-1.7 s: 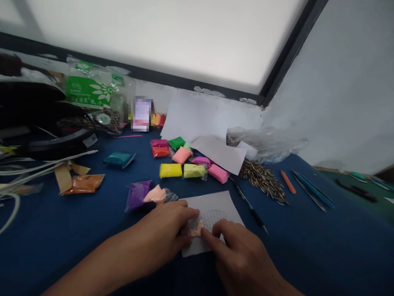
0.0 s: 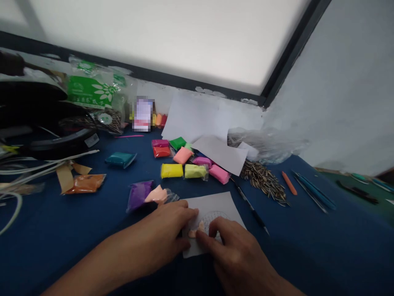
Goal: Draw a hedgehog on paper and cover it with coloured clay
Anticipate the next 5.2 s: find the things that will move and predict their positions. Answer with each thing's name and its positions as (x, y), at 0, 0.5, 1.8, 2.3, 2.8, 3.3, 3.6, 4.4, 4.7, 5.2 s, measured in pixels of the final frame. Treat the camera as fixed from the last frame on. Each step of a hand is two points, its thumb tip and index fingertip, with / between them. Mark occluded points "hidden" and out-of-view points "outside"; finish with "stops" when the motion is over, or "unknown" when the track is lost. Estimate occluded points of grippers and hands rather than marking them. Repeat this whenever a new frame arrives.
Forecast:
left hand: (183, 239)/(193, 233) (184, 239)/(191, 238) (180, 243)/(187, 233) (180, 238)/(189, 227) (179, 236)/(190, 229) (178, 239)/(192, 227) (178, 240)/(192, 228) (182, 236)/(193, 224) stops
right hand: (218, 244)/(196, 235) (224, 237)/(200, 238) (211, 250)/(189, 240) (209, 247)/(191, 239) (215, 243)/(190, 234) (216, 239)/(195, 232) (213, 239)/(193, 233) (216, 240)/(203, 238) (212, 243)/(199, 239) (220, 238)/(198, 234)

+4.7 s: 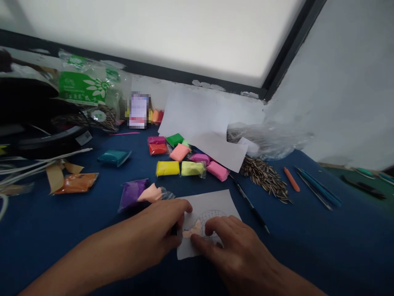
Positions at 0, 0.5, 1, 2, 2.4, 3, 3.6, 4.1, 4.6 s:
left hand: (177, 235)/(188, 226) (175, 237)/(189, 224) (172, 238)/(182, 232) (172, 236)/(189, 219) (170, 237)/(189, 221) (173, 238)/(190, 227) (175, 239)/(195, 221) (174, 238)/(191, 226) (177, 237)/(190, 234)
right hand: (208, 244)/(195, 240) (217, 238)/(194, 235) (214, 252)/(186, 236) (220, 243)/(191, 226) (218, 247)/(192, 232) (224, 237)/(196, 219) (218, 232)/(197, 222) stops

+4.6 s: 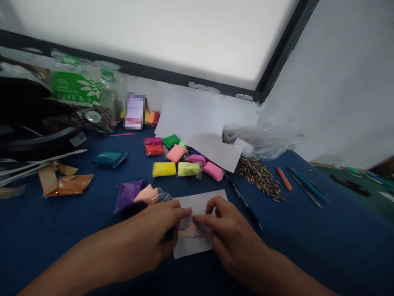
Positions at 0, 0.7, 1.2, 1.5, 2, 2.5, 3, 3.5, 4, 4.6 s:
left hand: (173, 237)/(186, 233) (175, 249)/(194, 216) (175, 247)/(194, 215) (178, 248)/(195, 221) (174, 249)/(194, 216) (179, 246)/(193, 230) (179, 247)/(196, 214) (179, 248)/(197, 213) (178, 250)/(193, 212) (177, 249)/(193, 213)
right hand: (214, 232)/(192, 224) (215, 235)/(193, 229) (216, 235)/(191, 227) (217, 234)/(191, 226) (216, 237)/(195, 228) (214, 249)/(191, 229) (219, 240)/(197, 234) (213, 249)/(192, 236) (218, 246)/(194, 231) (212, 243)/(192, 232)

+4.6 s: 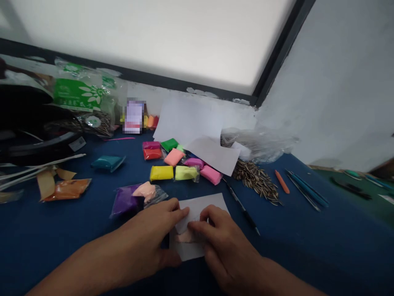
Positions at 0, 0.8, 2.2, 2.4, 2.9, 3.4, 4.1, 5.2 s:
left hand: (172, 254)/(190, 217) (172, 254)/(190, 221) (174, 251)/(189, 225) (173, 253)/(189, 224) (172, 253)/(192, 214) (172, 252)/(191, 216) (159, 178)/(167, 179) (177, 215)/(192, 216)
right hand: (207, 247)/(188, 236) (208, 255)/(185, 231) (201, 247)/(187, 229) (202, 245)/(188, 231) (202, 255)/(189, 237) (208, 243)/(194, 225) (227, 219)/(213, 205) (191, 174)/(193, 170)

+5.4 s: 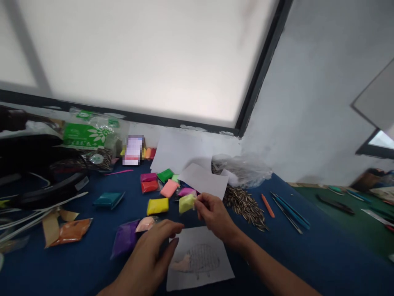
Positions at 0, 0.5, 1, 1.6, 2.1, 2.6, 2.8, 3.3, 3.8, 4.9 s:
pale yellow clay packet: (187, 203) (185, 238) (186, 241) (181, 242) (182, 251) (181, 249) (180, 248) (182, 242) (181, 236) (181, 242)
lump of pale yellow clay: hidden hidden hidden hidden hidden (202, 248) (199, 249) (206, 246) (217, 224) (204, 247)
left hand: (173, 235)/(182, 229) (185, 229)/(186, 231) (187, 234)/(186, 228) (190, 242)/(185, 237) (194, 246)/(185, 249) unknown
right hand: (193, 201)/(194, 210) (199, 225)/(203, 247) (199, 236)/(202, 245) (190, 254)/(187, 240) (192, 268)/(189, 259) (200, 255)/(194, 251) (195, 258)/(186, 249) (200, 260)/(197, 250) (213, 234)/(215, 229) (185, 261)/(193, 257)

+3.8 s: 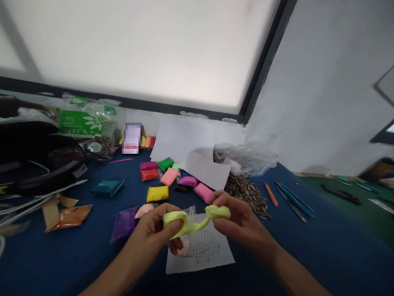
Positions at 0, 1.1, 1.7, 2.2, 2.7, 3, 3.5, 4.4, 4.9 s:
pale yellow clay packet: (178, 223) (179, 229) (174, 205) (172, 198) (172, 200) (169, 206) stops
lump of pale yellow clay: (218, 212) (204, 234) (222, 202) (202, 210) (208, 216) (197, 224) (198, 230) (195, 241) (195, 246)
opened peach clay packet: (145, 210) (145, 210) (141, 206) (138, 203) (132, 203) (135, 205) stops
left hand: (190, 216)/(184, 220) (191, 223)/(183, 222) (180, 206)/(177, 197) (163, 206)/(178, 191) (162, 204)/(176, 193) (187, 203)/(191, 200) (206, 222)/(199, 212) (212, 249)/(200, 234) (210, 252)/(196, 242)
right hand: (213, 222)/(215, 216) (184, 247)/(192, 244) (215, 204)/(216, 206) (205, 209)/(197, 213) (201, 229)/(207, 222) (197, 229)/(195, 227) (196, 237)/(198, 228) (197, 239)/(202, 250) (197, 245)/(197, 244)

